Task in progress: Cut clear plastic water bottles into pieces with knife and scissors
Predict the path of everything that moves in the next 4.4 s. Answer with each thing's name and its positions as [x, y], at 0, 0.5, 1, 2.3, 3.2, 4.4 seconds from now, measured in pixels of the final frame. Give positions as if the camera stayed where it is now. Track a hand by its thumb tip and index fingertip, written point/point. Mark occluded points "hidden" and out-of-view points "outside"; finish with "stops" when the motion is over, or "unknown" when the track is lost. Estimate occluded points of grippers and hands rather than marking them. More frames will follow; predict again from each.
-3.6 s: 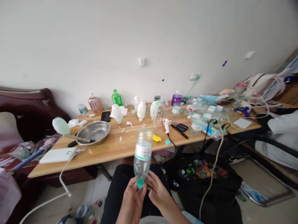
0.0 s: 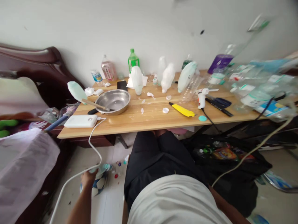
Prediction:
clear water bottle with white and teal label: [95, 170] [108, 158] [134, 136] [156, 150] [152, 153] [155, 156]

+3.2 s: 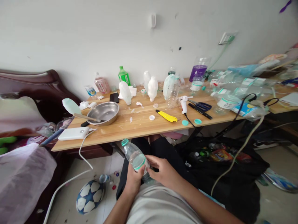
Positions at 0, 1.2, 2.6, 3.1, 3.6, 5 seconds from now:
clear water bottle with white and teal label: [137, 161] [142, 163] [152, 172] [154, 149] [151, 145] [154, 142]
left hand: [143, 164]/[138, 153] [148, 169]/[141, 156] [142, 175]/[137, 152] unknown
right hand: [147, 170]/[142, 156] [152, 172]/[147, 162] [156, 191]/[145, 160] [156, 154]/[160, 142] [151, 150]/[157, 139] [154, 145]/[157, 135]

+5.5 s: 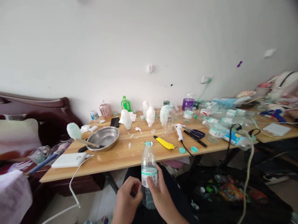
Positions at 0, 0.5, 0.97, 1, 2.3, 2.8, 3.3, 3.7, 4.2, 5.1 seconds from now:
clear water bottle with white and teal label: [149, 176] [169, 159] [160, 160] [160, 160] [157, 165] [157, 170] [152, 172] [155, 183] [160, 195] [158, 198]
right hand: [150, 175]/[153, 162] [178, 156]/[162, 158] [167, 160]/[161, 151] [165, 161]/[161, 152] [159, 167]/[160, 156] [165, 165]/[149, 169] [157, 170]/[152, 163] [160, 183]/[156, 174] [165, 194]/[161, 184] [162, 197]/[158, 188]

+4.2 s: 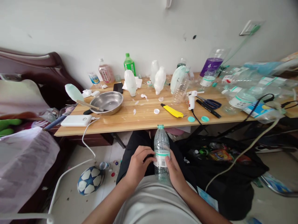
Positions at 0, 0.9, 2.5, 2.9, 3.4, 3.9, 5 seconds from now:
clear water bottle with white and teal label: [162, 156] [159, 158] [158, 160] [157, 158] [155, 151] [152, 144] [162, 137]
left hand: [154, 157]/[156, 155] [151, 158]/[153, 158] [151, 159]/[153, 161] [148, 163]/[154, 155] unknown
right hand: [167, 155]/[163, 147] [164, 157]/[159, 150] [162, 160]/[158, 152] [161, 159]/[158, 150] unknown

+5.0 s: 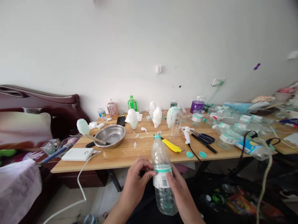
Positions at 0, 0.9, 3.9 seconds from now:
clear water bottle with white and teal label: [163, 175] [161, 181] [154, 182]
left hand: [155, 170]/[152, 171] [154, 176]/[151, 179] [144, 182]/[146, 185]
right hand: [167, 171]/[161, 159] [164, 177]/[159, 167] [161, 185]/[154, 175]

